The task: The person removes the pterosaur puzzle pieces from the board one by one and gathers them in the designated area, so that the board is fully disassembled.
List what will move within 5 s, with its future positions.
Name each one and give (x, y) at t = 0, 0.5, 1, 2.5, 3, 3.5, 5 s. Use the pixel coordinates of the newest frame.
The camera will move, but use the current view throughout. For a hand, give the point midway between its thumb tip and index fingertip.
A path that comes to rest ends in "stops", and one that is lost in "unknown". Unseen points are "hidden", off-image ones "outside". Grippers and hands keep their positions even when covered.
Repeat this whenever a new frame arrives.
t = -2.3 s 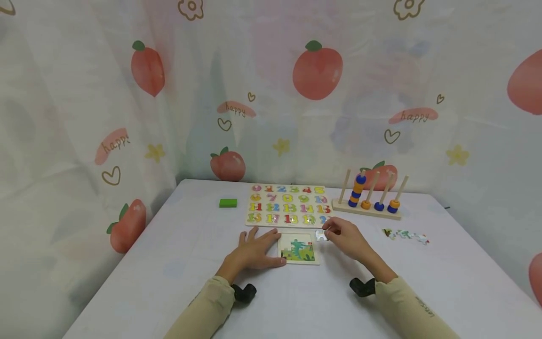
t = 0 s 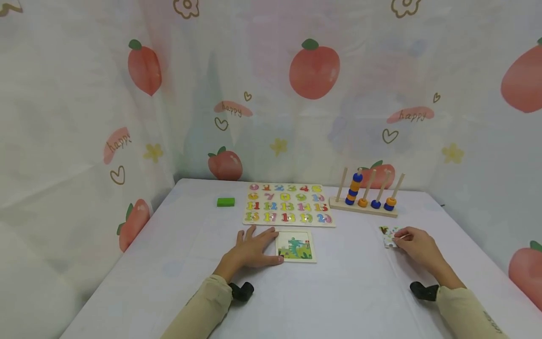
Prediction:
right hand: (404, 237) (409, 241) (408, 241) (333, 234) (315, 237) (303, 239) (301, 238)

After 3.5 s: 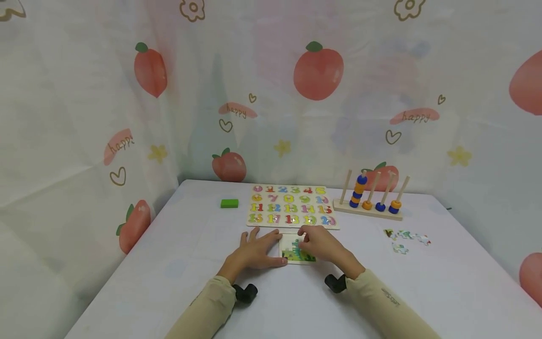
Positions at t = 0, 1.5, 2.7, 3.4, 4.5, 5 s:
teal pterosaur body puzzle piece: (297, 247) (297, 244) (320, 238) (337, 237) (381, 235) (399, 238)
right hand: (307, 241) (305, 240) (330, 233) (348, 233) (392, 230) (415, 232)

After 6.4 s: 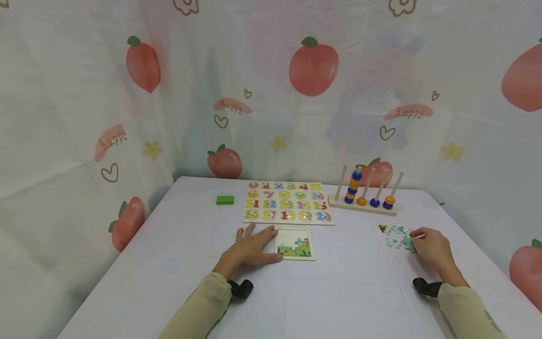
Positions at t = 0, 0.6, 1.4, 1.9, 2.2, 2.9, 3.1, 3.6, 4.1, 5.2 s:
blue, white and green puzzle piece: (303, 242) (303, 242) (303, 242) (303, 242) (303, 242) (303, 242) (303, 242) (303, 242) (301, 240) (315, 232)
right hand: (423, 238) (417, 232) (379, 231) (352, 234) (339, 236) (313, 241) (311, 243) (312, 245) (313, 240) (327, 230)

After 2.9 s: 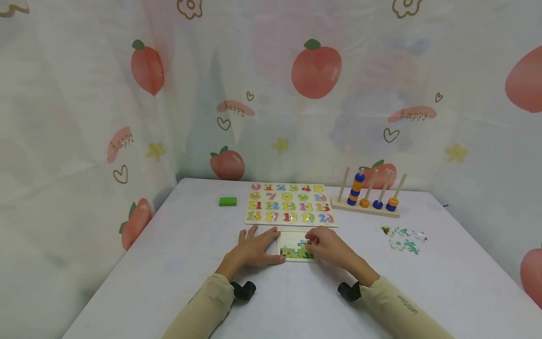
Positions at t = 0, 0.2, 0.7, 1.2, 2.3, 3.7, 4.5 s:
blue, white and green puzzle piece: (303, 244) (303, 244) (303, 244) (304, 243) (318, 235) (360, 236) (390, 231)
right hand: (315, 243) (313, 245) (315, 247) (315, 242) (329, 232) (372, 232) (403, 226)

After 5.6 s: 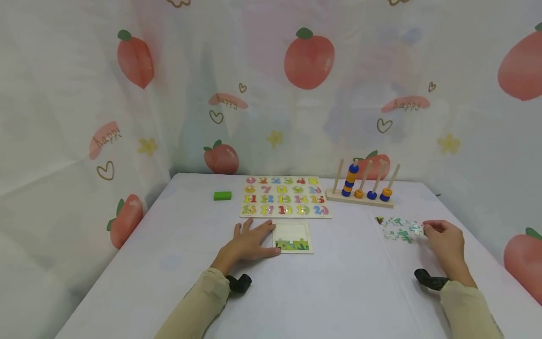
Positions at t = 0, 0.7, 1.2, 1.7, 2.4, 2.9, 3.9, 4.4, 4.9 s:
right hand: (435, 224) (441, 230) (443, 231) (420, 214) (363, 202) (326, 210) (289, 239) (288, 245) (288, 246)

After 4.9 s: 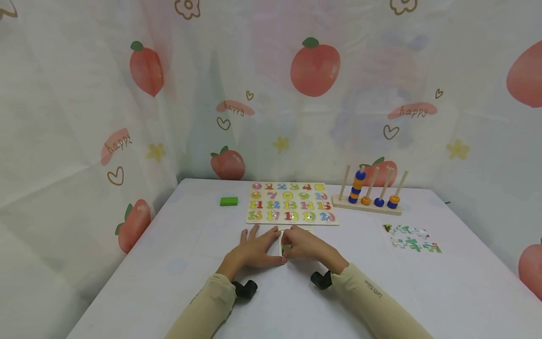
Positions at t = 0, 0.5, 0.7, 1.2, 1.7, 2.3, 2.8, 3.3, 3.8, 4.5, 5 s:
green corner puzzle piece with dark spot: (285, 250) (287, 249) (286, 248) (288, 248) (295, 247) (311, 244) (329, 243) (350, 242) (375, 245) (398, 251) (404, 257)
right hand: (294, 252) (293, 250) (294, 245) (296, 239) (303, 237) (319, 234) (337, 233) (358, 234) (383, 235) (406, 241) (410, 247)

